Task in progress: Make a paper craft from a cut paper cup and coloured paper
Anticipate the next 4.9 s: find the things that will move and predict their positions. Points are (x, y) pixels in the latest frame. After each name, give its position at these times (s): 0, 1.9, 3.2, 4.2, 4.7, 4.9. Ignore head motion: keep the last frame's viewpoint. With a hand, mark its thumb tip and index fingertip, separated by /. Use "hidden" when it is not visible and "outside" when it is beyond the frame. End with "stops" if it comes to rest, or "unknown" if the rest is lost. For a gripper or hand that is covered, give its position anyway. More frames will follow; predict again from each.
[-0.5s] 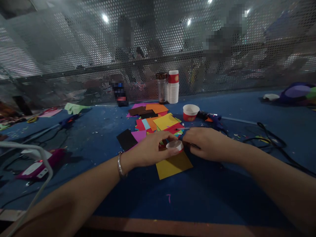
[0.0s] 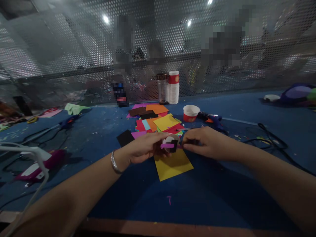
cut paper cup with pink and black paper pieces: (170, 144) (170, 146) (174, 143) (177, 153) stops
left hand: (170, 134)/(176, 143) (168, 148)/(171, 136) (166, 147)/(173, 143) (175, 161)/(178, 162) (181, 165)/(181, 164) (189, 186)/(183, 160)
right hand: (184, 146)/(183, 150) (183, 144)/(178, 144) (186, 142)/(183, 139) (189, 146)/(187, 147) (190, 144)/(187, 145) (197, 130)/(196, 132)

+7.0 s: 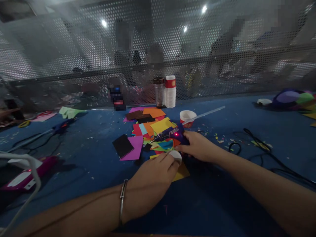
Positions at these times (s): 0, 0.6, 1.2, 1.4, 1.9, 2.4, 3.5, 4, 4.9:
yellow paper square: (180, 171) (181, 172) (173, 166) (171, 164) stops
blue hot glue gun: (175, 134) (172, 136) (185, 132) (193, 131) (206, 135) (205, 137) (207, 139) (207, 139) (212, 133)
left hand: (170, 170)/(178, 163) (172, 170)/(177, 166) (172, 179)/(178, 173) (171, 178)/(182, 168) (170, 181)/(183, 166) (167, 183)/(183, 166) (167, 181)/(182, 167) (168, 181)/(182, 167) (170, 181)/(183, 166)
right hand: (176, 147)/(179, 145) (177, 148)/(175, 143) (184, 148)/(186, 145) (188, 146)/(196, 144) (206, 148)/(212, 150) (207, 151)/(213, 152) (210, 152)/(217, 155) (211, 151)/(218, 156) (210, 145)/(220, 149)

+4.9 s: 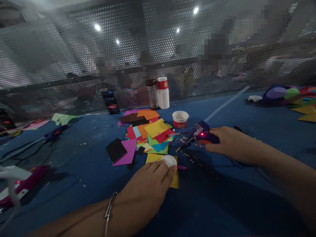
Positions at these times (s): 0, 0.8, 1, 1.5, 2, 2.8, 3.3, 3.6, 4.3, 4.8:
cut paper cup with pink and black paper pieces: (168, 162) (169, 165) (169, 164) (168, 164) (160, 189) (154, 184) stops
yellow paper square: (162, 164) (163, 167) (162, 167) (160, 167) (156, 182) (153, 178) stops
blue hot glue gun: (199, 133) (202, 126) (202, 126) (203, 126) (200, 129) (190, 145) (184, 151) (184, 152) (184, 154) (188, 158)
left hand: (162, 183)/(176, 168) (169, 187)/(173, 185) (178, 190)/(171, 190) (170, 190)/(174, 188) (135, 208)/(147, 212) (152, 193)/(149, 176) (156, 200)/(152, 183) (156, 200)/(151, 188) (158, 197)/(152, 188) (158, 196)/(150, 190)
right hand: (202, 145)/(211, 148) (201, 140)/(209, 141) (200, 140)/(207, 142) (201, 140)/(208, 142) (199, 144)/(206, 146) (196, 164)/(202, 163) (190, 168)/(196, 167) (190, 167)/(196, 168) (190, 168)/(198, 170) (193, 177)/(198, 179)

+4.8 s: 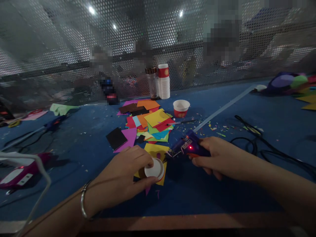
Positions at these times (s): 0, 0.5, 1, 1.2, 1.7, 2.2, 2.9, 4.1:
blue hot glue gun: (188, 145) (188, 145) (189, 147) (190, 148) (193, 154) (194, 163) (195, 161) (200, 142)
left hand: (157, 179)/(150, 174) (158, 177)/(150, 173) (158, 177)/(151, 173) (158, 178)/(150, 173) (157, 178)/(152, 172) (158, 178)/(152, 173) (158, 179)/(152, 172) (159, 178)/(154, 165)
right hand: (192, 162)/(198, 163) (184, 163)/(195, 167) (187, 163)/(211, 177) (188, 163)/(217, 181) (192, 170)/(218, 185) (191, 178)/(207, 190) (195, 177)/(208, 188) (192, 156)/(220, 179)

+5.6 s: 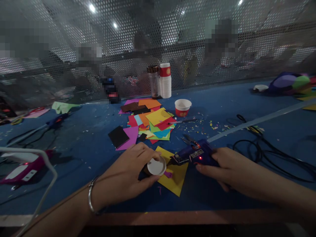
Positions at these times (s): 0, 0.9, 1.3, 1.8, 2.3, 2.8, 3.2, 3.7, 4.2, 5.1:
blue hot glue gun: (197, 153) (194, 148) (191, 144) (185, 140) (184, 139) (195, 147) (196, 151) (197, 154) (197, 154) (194, 147)
left hand: (160, 176)/(161, 165) (158, 175)/(163, 169) (158, 175)/(163, 169) (157, 175)/(162, 170) stops
right hand: (194, 169)/(213, 181) (193, 161)/(203, 171) (191, 158)/(208, 170) (188, 154)/(201, 161) (186, 153)/(200, 158) (194, 163)/(212, 174) (195, 168)/(210, 178) (195, 169)/(206, 180) (197, 169)/(206, 179) (192, 161)/(207, 172)

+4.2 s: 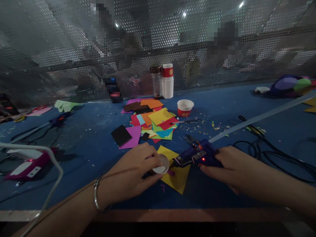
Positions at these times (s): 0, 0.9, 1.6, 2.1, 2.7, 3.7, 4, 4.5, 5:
cut paper cup with pink and black paper pieces: (160, 165) (161, 165) (159, 164) (159, 162) (158, 152) (161, 150) (160, 146) (151, 141) (141, 135)
yellow paper square: (173, 170) (174, 170) (173, 170) (172, 167) (172, 154) (170, 156) (169, 148) (157, 147) (147, 143)
blue hot glue gun: (200, 153) (197, 146) (207, 123) (210, 118) (206, 121) (186, 117) (188, 117) (199, 115) (196, 127)
left hand: (164, 173)/(166, 171) (163, 173)/(165, 170) (164, 173)/(162, 165) (162, 169)/(159, 158) (153, 160)/(157, 152) (152, 160)/(160, 147) (161, 157)/(158, 135) (154, 141)/(155, 136) (144, 133)/(145, 133)
right hand: (200, 168)/(209, 178) (195, 160)/(210, 171) (199, 135)/(218, 146) (204, 126)/(211, 130) (199, 129)/(212, 136) (170, 137)/(180, 135) (170, 136)/(178, 135) (182, 126)/(183, 137) (183, 139)/(195, 160)

